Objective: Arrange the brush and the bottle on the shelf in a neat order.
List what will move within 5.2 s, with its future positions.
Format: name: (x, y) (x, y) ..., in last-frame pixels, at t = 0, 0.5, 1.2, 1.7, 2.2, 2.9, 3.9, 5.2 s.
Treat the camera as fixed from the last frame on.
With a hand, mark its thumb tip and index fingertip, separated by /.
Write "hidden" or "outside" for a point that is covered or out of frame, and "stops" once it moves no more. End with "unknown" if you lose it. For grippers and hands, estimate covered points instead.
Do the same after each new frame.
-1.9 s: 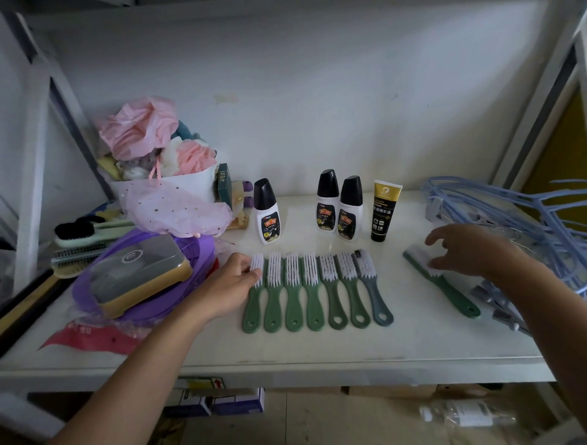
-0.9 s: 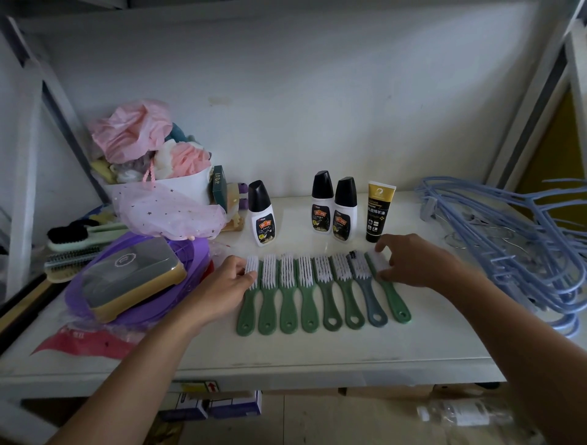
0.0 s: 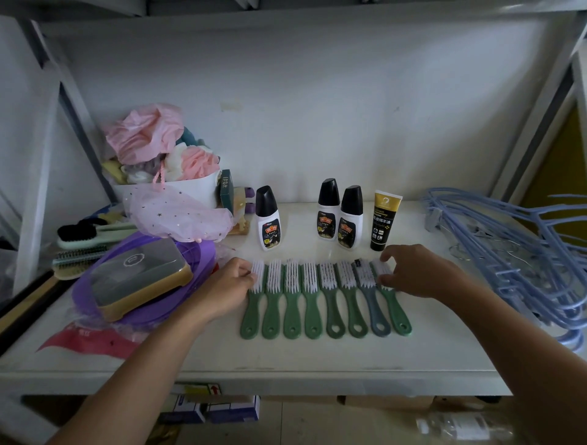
white shoe polish bottle with black cap: (327, 209) (327, 209) (327, 209) (325, 212) (298, 217) stops
left hand: (253, 273)/(253, 267) (252, 244)/(247, 234) (270, 229)/(264, 215) (271, 236)/(265, 216) (269, 232)/(261, 215) (278, 221)/(258, 216) (266, 235)/(266, 216) (259, 236)/(256, 212)
right hand: (375, 277)/(380, 257) (344, 248)/(338, 239) (329, 181)/(325, 159) (312, 194)/(317, 181) (286, 205)/(291, 187) (291, 229)/(296, 217) (301, 241)/(301, 229) (301, 233)/(304, 211)

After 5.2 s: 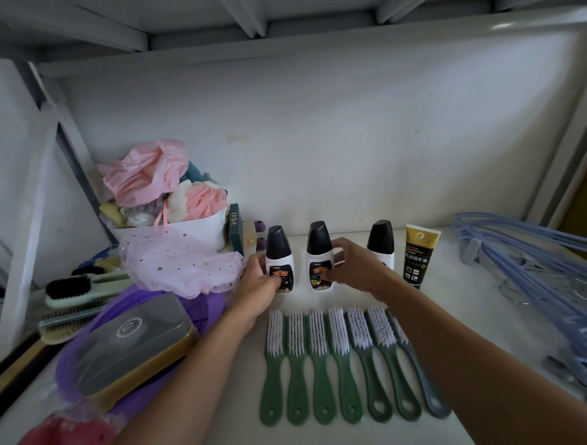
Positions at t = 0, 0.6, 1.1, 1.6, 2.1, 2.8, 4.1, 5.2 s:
white shoe polish bottle with black cap: (381, 250) (383, 263) (386, 259) (382, 255) (382, 256) (380, 257) (363, 253) (363, 253)
left hand: (275, 281)/(270, 253) (287, 289)/(259, 240) (367, 303)/(383, 284) (389, 296)/(395, 279) (369, 298)/(386, 281) (331, 297)/(348, 284) (288, 306)/(310, 300) (286, 300)/(306, 296)
right hand: (323, 276)/(325, 250) (383, 248)/(374, 236) (417, 273)/(440, 260) (403, 281)/(416, 262) (408, 280)/(415, 255) (395, 269)/(402, 261) (354, 275)/(363, 273) (363, 277)/(371, 267)

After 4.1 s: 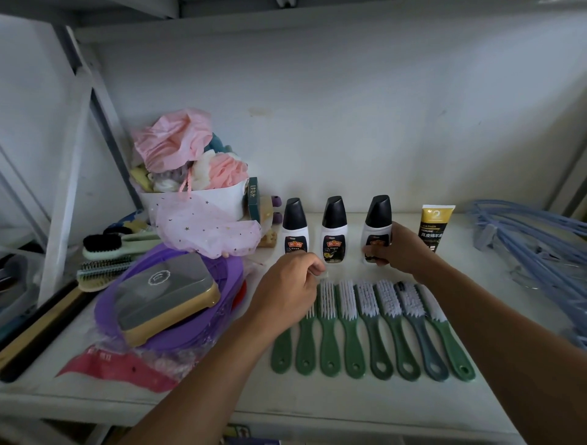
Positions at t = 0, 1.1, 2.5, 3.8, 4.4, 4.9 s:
black and yellow tube: (432, 230) (432, 230) (426, 235) (412, 241) stops
left hand: (302, 272)/(322, 268) (300, 266)/(319, 264) (298, 262)/(313, 263) (296, 275)/(308, 274) stops
right hand: (366, 250)/(375, 249) (375, 253)/(383, 244) (408, 262)/(416, 249) (371, 223)/(368, 200) (373, 222)/(372, 208) (375, 222)/(372, 209)

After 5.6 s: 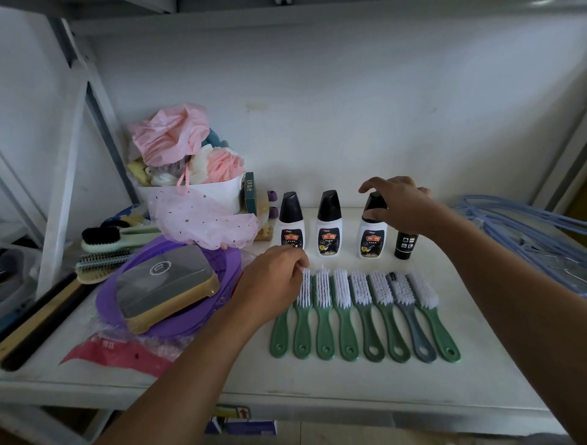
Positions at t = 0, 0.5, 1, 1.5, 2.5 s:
left hand: (294, 264)/(307, 265) (288, 265)/(303, 265) (280, 262)/(297, 259) stops
right hand: (366, 209)/(363, 188) (324, 195)/(323, 176) (323, 210)/(324, 195) (325, 209)/(327, 195) (321, 210)/(323, 191)

